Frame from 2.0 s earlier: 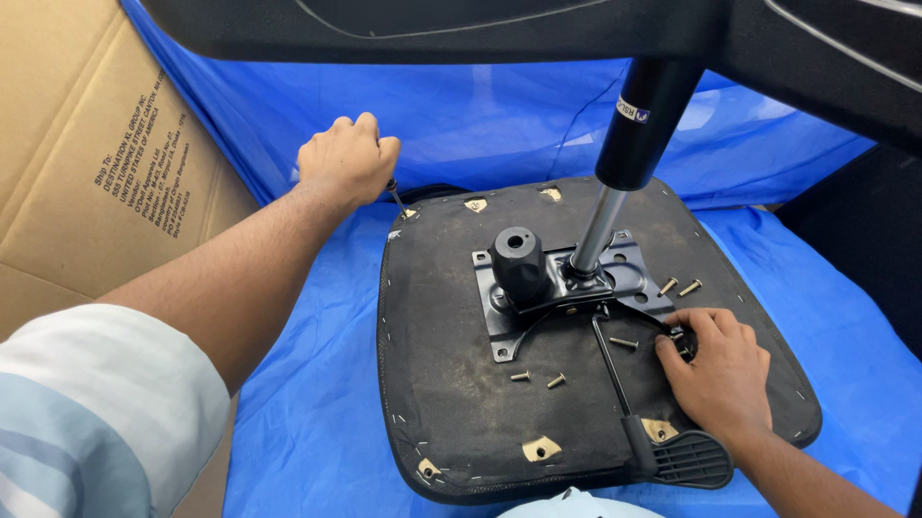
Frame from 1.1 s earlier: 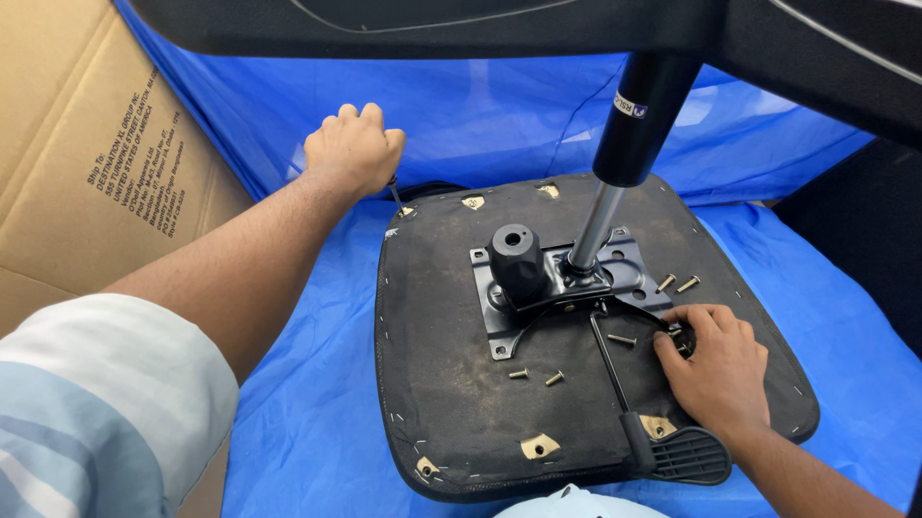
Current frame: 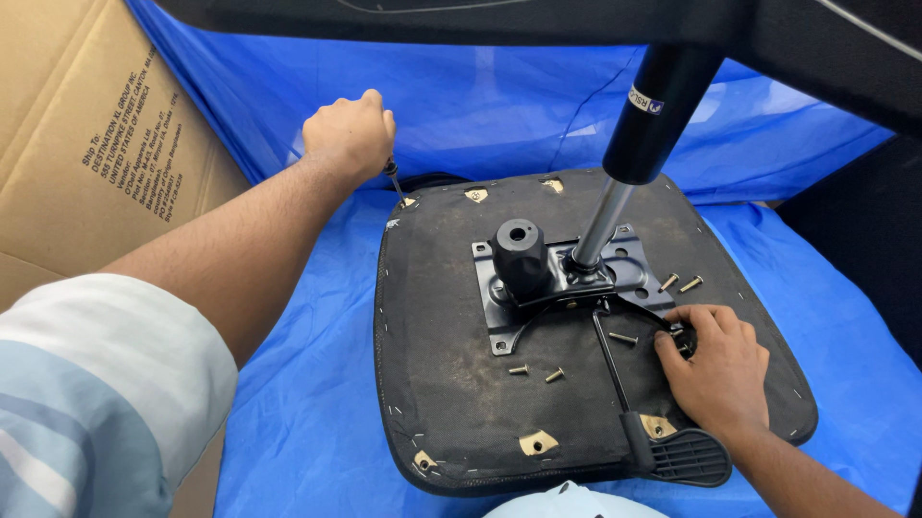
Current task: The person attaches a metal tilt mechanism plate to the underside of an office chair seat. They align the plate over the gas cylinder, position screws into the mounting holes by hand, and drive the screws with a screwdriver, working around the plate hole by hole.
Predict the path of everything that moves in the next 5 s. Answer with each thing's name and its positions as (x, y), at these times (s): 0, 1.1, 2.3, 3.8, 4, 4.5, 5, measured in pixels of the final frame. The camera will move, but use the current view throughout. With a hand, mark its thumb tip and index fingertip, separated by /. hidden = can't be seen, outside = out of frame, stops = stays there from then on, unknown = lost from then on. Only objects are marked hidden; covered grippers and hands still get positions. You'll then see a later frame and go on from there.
left hand: (387, 115)/(368, 120) (390, 114)/(374, 119) (404, 120)/(383, 119) stops

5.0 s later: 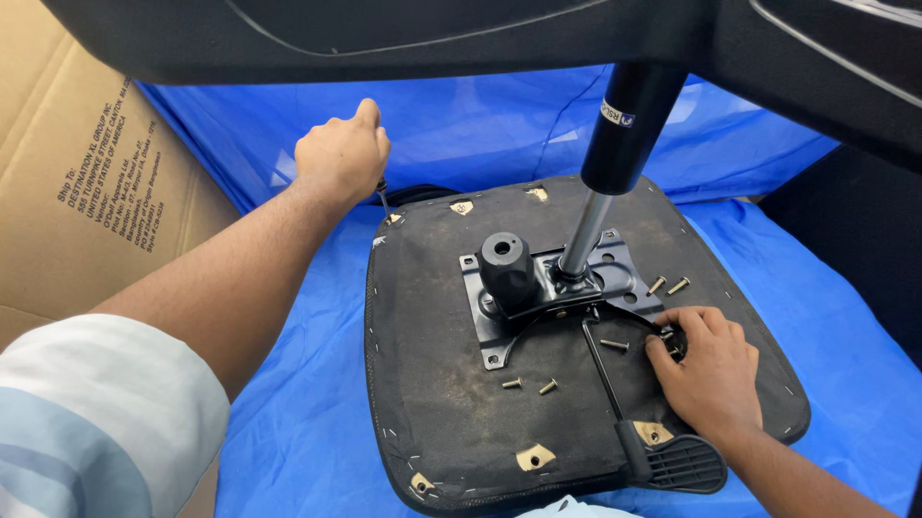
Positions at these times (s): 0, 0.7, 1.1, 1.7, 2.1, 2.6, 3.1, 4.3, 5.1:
screwdriver with red and black patterned handle: (380, 184) (376, 187) (376, 185) (378, 185) (379, 180) (380, 182) (380, 185) (445, 311) (439, 324)
left hand: (381, 133)/(366, 135) (375, 133)/(362, 135) (377, 128)/(359, 144) (380, 136)/(362, 137) (386, 131)/(370, 134) (384, 133)/(369, 141) (378, 135)/(362, 143) (448, 334)/(429, 302) (377, 223)/(383, 222)
right hand: (651, 343)/(660, 324) (651, 345)/(660, 325) (653, 345)/(667, 306) (652, 343)/(666, 307) (652, 343)/(666, 307) (652, 342)/(665, 307) (655, 343)/(667, 306) (655, 343)/(666, 305) (649, 341)/(658, 303)

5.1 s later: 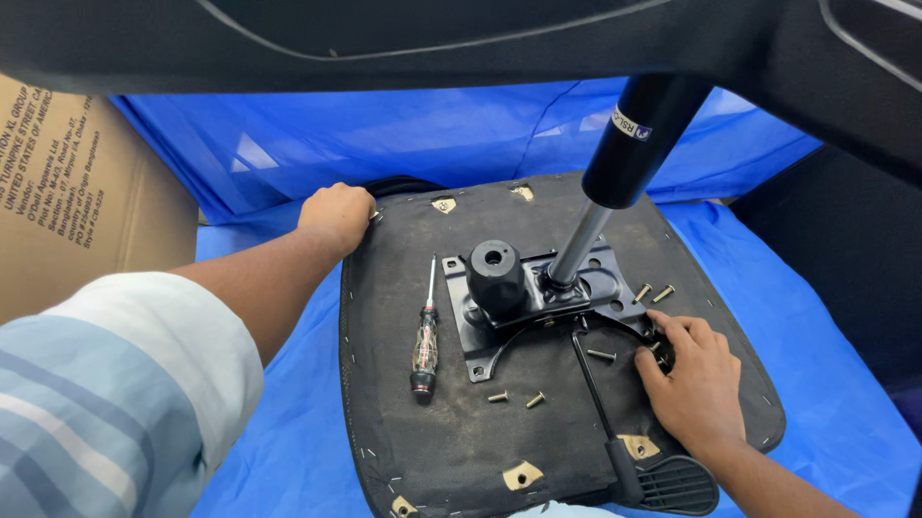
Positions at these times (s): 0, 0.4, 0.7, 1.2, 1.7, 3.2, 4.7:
screwdriver with red and black patterned handle: (426, 334) (426, 334) (426, 334) (426, 334) (426, 334) (426, 334) (438, 299)
brass-colored screw: (376, 214) (371, 214) (373, 214) hidden hidden (449, 296) (467, 309)
left hand: (358, 221)/(364, 220) (355, 214)/(358, 212) (359, 213)/(359, 212) (368, 231)/(365, 213) (375, 223)/(361, 215) (447, 304)/(432, 301) (453, 358)/(437, 298)

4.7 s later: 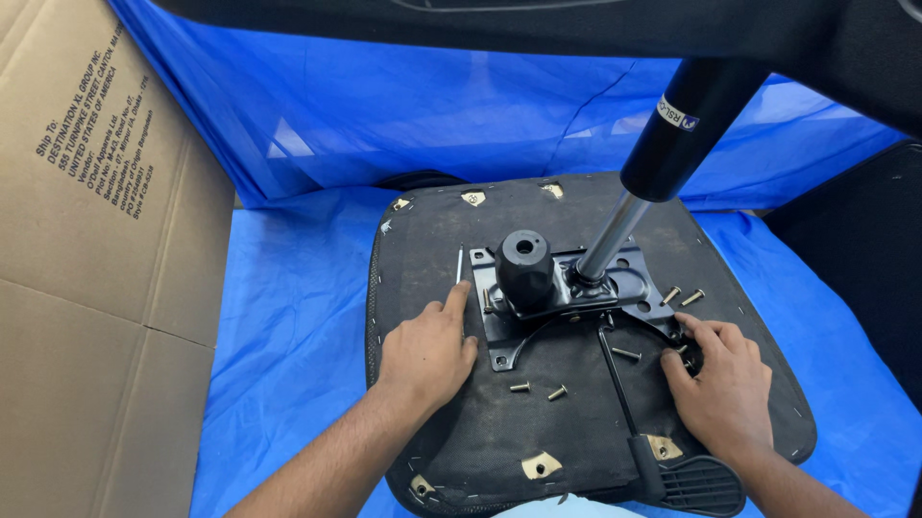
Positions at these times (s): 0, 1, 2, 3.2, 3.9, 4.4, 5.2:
screwdriver with red and black patterned handle: (458, 283) (448, 146) (458, 169) (440, 254) stops
left hand: (470, 342)/(457, 282) (454, 154)/(449, 133) (473, 169)/(447, 168) (453, 196)/(462, 196) (466, 197)/(466, 180) (484, 185)/(476, 179) (493, 222)/(484, 199)

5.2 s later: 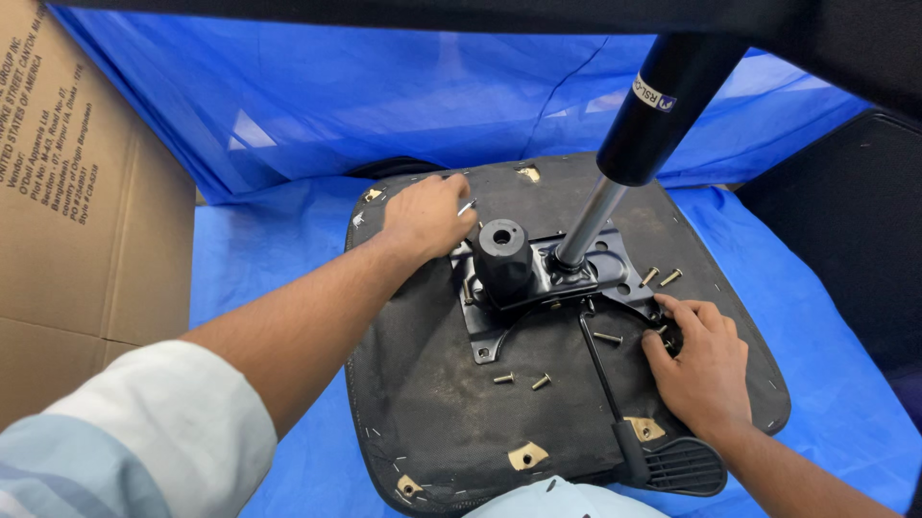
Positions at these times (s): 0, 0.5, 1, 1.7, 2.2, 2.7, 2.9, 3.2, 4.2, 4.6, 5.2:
screwdriver with red and black patterned handle: (462, 211) (435, 242) (495, 152) (509, 143) (524, 132) (505, 145) (483, 184) (462, 226) (497, 190) stops
left hand: (471, 213)/(460, 189) (430, 260)/(427, 232) (495, 150)/(489, 140) (506, 142)/(498, 136) (529, 117)/(522, 100) (504, 143)/(477, 154) (478, 183)/(465, 184) (450, 243)/(444, 221) (508, 187)/(521, 179) (509, 174)/(512, 172) (510, 175)/(515, 166)
right hand: (648, 336)/(656, 297) (647, 337)/(656, 299) (648, 335)/(656, 299) (648, 333)/(656, 297) (647, 334)/(656, 297) (647, 335)/(655, 298) (647, 333)/(654, 297) (640, 311)/(669, 259) (584, 115)/(621, 86) (583, 118)/(620, 88) (584, 123)/(622, 93)

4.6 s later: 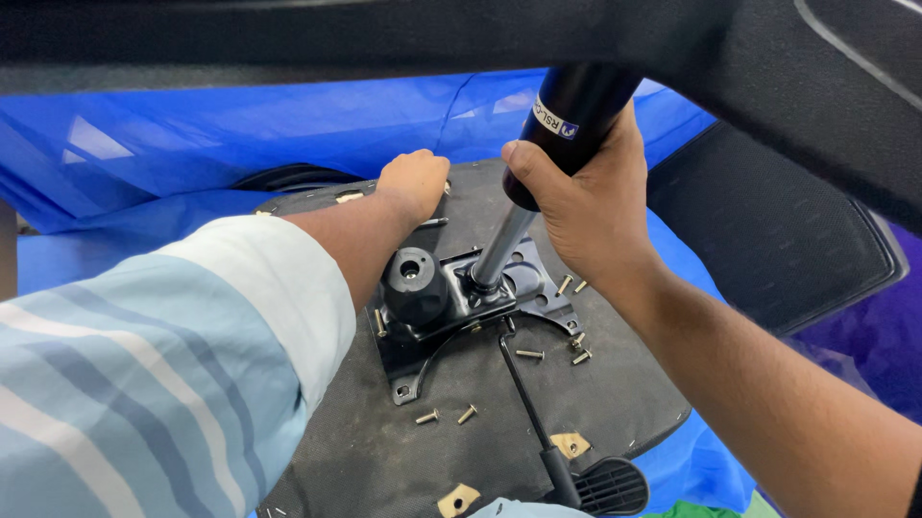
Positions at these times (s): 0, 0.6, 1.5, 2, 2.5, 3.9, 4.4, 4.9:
screwdriver with red and black patterned handle: (429, 223) (429, 223) (429, 223) (429, 223) (429, 223) (369, 240) (379, 242) (379, 242)
left hand: (432, 181)/(435, 178) (433, 183)/(438, 171) (441, 173)/(432, 167) (445, 182)/(433, 167) (444, 180)/(430, 173) (363, 255)/(351, 241) (383, 324)/(367, 303) (354, 354)/(338, 330)
right hand: (510, 147)/(548, 113) (511, 151)/(549, 117) (508, 143)/(551, 122) (509, 150)/(554, 122) (508, 148)/(552, 115) (522, 149)/(567, 106) (509, 184)/(565, 112) (591, 327)/(591, 315)

